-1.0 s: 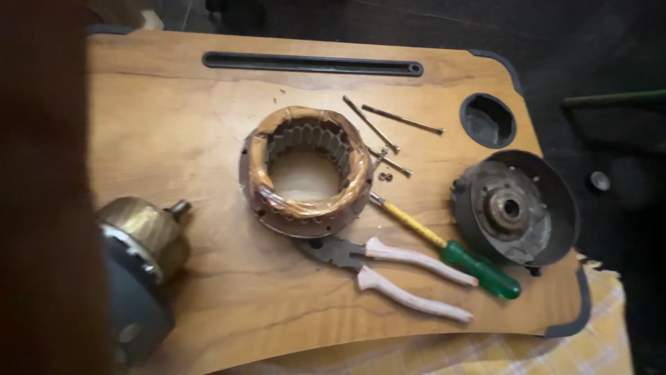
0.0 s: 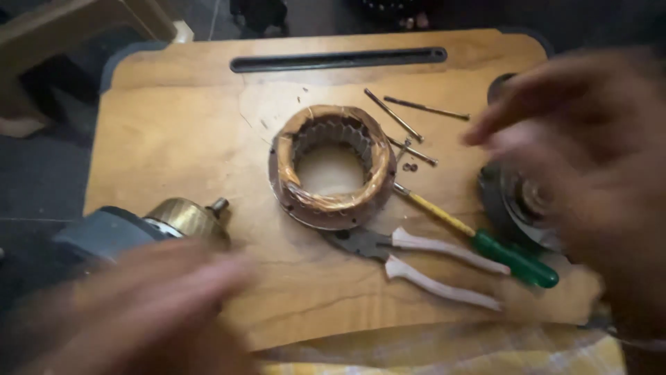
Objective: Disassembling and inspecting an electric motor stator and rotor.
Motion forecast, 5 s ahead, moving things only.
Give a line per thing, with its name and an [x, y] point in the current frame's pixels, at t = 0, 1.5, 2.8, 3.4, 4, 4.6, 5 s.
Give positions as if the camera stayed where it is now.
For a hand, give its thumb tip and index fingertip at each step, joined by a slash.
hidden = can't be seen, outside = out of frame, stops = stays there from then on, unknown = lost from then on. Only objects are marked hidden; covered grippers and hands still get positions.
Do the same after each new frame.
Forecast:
thin copper wire: [248, 109] [248, 109] [248, 109] [248, 109] [258, 106] [271, 102] [353, 109]
left hand: [316, 316]/[276, 259] [325, 241]/[310, 234] [361, 255]/[375, 260] [368, 272]/[394, 274] unknown
right hand: [494, 168]/[499, 134] [397, 200]/[401, 183] [507, 173]/[503, 156] [443, 349]/[425, 306] [542, 208]/[525, 204] [489, 152]/[483, 131] [342, 95]/[353, 77]

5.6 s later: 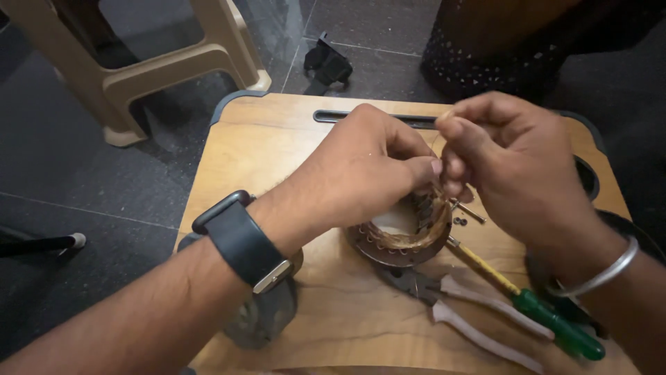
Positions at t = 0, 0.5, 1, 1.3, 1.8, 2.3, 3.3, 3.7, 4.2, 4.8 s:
thin copper wire: [439, 154] [445, 158] [439, 172] [441, 172] [441, 171] [442, 174] [441, 178] [443, 180] [445, 179] [450, 181]
left hand: [432, 168]/[430, 176] [440, 174]/[434, 180] [433, 178]/[430, 180] [436, 174]/[433, 182] [424, 181]/[426, 178] [428, 181]/[431, 173] [431, 188]/[433, 174] stops
right hand: [445, 129]/[440, 133] [464, 192]/[456, 165] [463, 179]/[448, 167] [447, 187]/[451, 165] [442, 179]/[451, 181] [463, 192]/[460, 156] [450, 193]/[454, 162] [456, 176]/[461, 184] [454, 193]/[460, 174] [461, 192]/[476, 177]

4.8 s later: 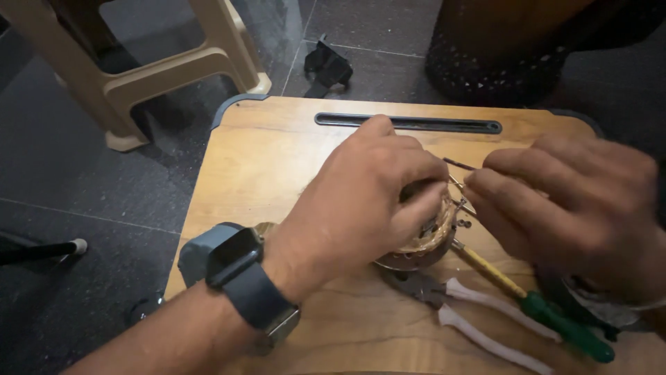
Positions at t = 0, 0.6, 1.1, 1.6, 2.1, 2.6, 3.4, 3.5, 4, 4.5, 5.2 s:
thin copper wire: [457, 183] [462, 185] [472, 185] [470, 183] [458, 181] [465, 181] [461, 186] [469, 192] [463, 189] [454, 188] [470, 196]
right hand: [468, 194]/[483, 179] [484, 196]/[485, 176] [489, 209]/[502, 157] [515, 180]/[502, 170] [494, 200]/[484, 200] [498, 183]/[498, 179] [486, 186]/[473, 210] [486, 184]/[473, 208] [473, 194]/[474, 193] [463, 195]/[470, 200] [463, 203]/[480, 181]

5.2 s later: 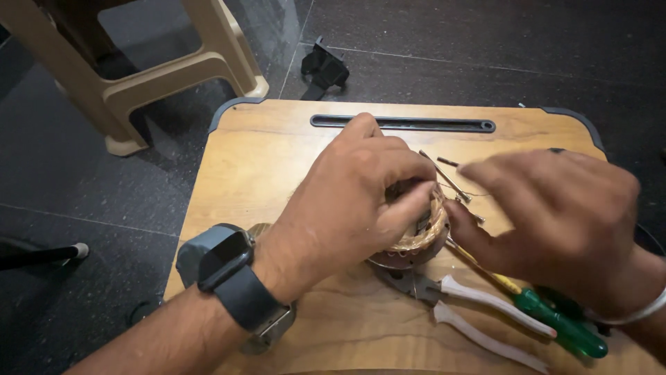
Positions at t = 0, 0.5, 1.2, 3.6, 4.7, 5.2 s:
pliers with pale pink handles: [456, 305] [456, 305] [456, 305] [571, 191] [563, 194] [581, 228]
thin copper wire: [458, 191] [444, 185] [447, 183] [449, 209] [445, 205] [454, 218]
left hand: [428, 193]/[429, 180] [430, 192]/[432, 181] [428, 191]/[430, 178] [431, 217]/[425, 212] [429, 217]/[425, 212] [441, 224]/[437, 218]
right hand: [454, 199]/[470, 176] [466, 185]/[477, 202] [470, 183]/[471, 194] [585, 178]/[639, 115] [579, 218]/[587, 170] [625, 295]/[598, 261]

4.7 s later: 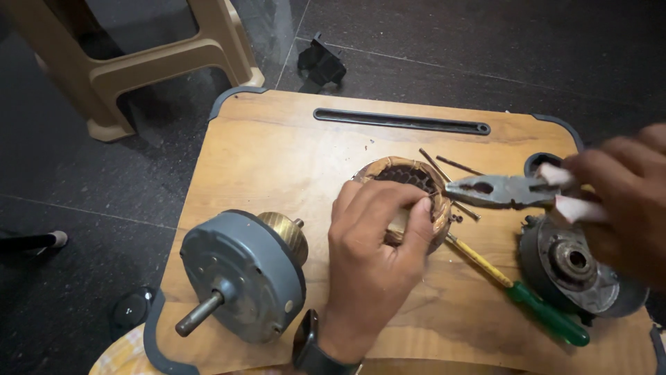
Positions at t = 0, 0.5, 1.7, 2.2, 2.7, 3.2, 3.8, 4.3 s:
pliers with pale pink handles: [541, 192] [555, 224] [549, 203] [535, 192] [522, 191] [519, 194] [522, 191] [524, 186]
thin copper wire: [439, 194] [446, 206] [448, 204] [437, 192] [434, 186] [431, 188] [431, 188] [437, 186]
left hand: [424, 204]/[421, 200] [435, 212]/[431, 206] [440, 212]/[436, 205] [423, 199]/[421, 194] [419, 193]/[415, 185] [417, 193]/[412, 188] [419, 193]/[412, 188] [424, 194]/[417, 186]
right hand: [554, 215]/[562, 171] [591, 284]/[568, 255] [556, 226]/[546, 203] [548, 217]/[554, 168] [549, 217]/[524, 176] [534, 211]/[518, 184] [549, 207]/[538, 184] [530, 206]/[505, 172]

